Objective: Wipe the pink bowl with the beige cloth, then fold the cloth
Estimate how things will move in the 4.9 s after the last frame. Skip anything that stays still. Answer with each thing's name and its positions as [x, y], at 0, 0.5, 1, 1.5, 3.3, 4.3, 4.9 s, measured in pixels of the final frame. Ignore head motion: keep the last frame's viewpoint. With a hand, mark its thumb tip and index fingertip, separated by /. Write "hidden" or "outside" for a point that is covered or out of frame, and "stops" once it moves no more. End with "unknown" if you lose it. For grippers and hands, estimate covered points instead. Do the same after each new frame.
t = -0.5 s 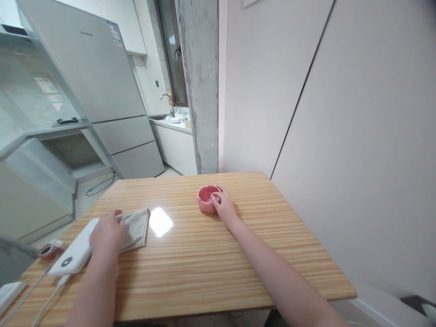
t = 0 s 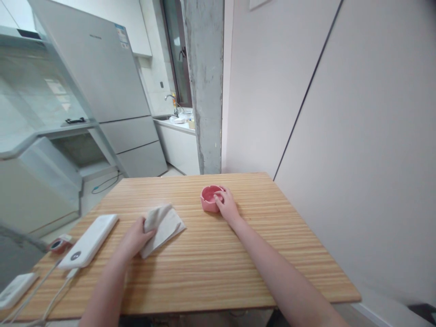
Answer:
pink bowl: [211, 199] [211, 199] [211, 199] [208, 198] [204, 192] [207, 189] [203, 191]
beige cloth: [162, 228] [210, 210] [213, 203] [215, 198] [211, 203] [217, 201] [212, 203]
left hand: [154, 228]/[150, 222] [208, 197]/[207, 177] [198, 190]/[197, 189] [208, 196]/[207, 191] [201, 190]/[194, 184] [210, 192]/[199, 185] [205, 190]/[197, 186]

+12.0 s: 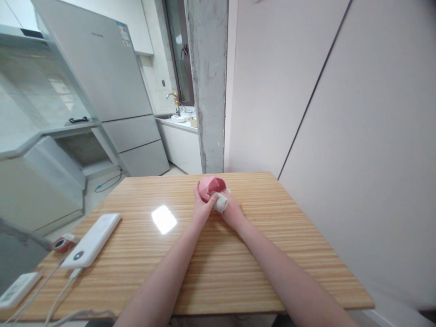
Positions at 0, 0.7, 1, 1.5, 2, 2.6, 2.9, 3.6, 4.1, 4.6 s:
pink bowl: [211, 188] [208, 189] [210, 188] [211, 187] [210, 189] [209, 191] [213, 194] stops
beige cloth: hidden [217, 203] [220, 201] [221, 201] [219, 202] [239, 189] [227, 192] stops

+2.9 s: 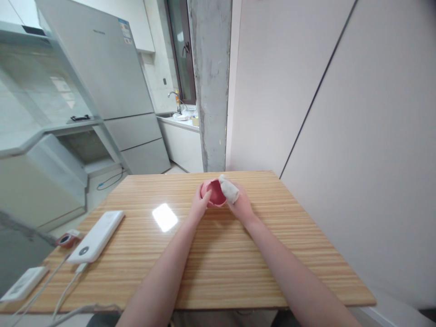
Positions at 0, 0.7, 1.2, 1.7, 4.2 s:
left hand: [211, 189]/[206, 183] [214, 189]/[211, 187] [212, 187]/[218, 184] [211, 187]/[216, 185] [211, 190]/[208, 186]
right hand: [228, 194]/[225, 181] [225, 197]/[227, 189] [225, 196]/[227, 189] [225, 196]/[227, 190] [222, 199]/[221, 191]

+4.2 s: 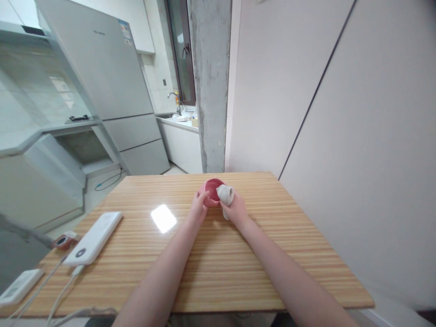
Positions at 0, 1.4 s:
beige cloth: [225, 195] [214, 207]
right hand: [221, 201]/[220, 192] [214, 206]/[211, 209]

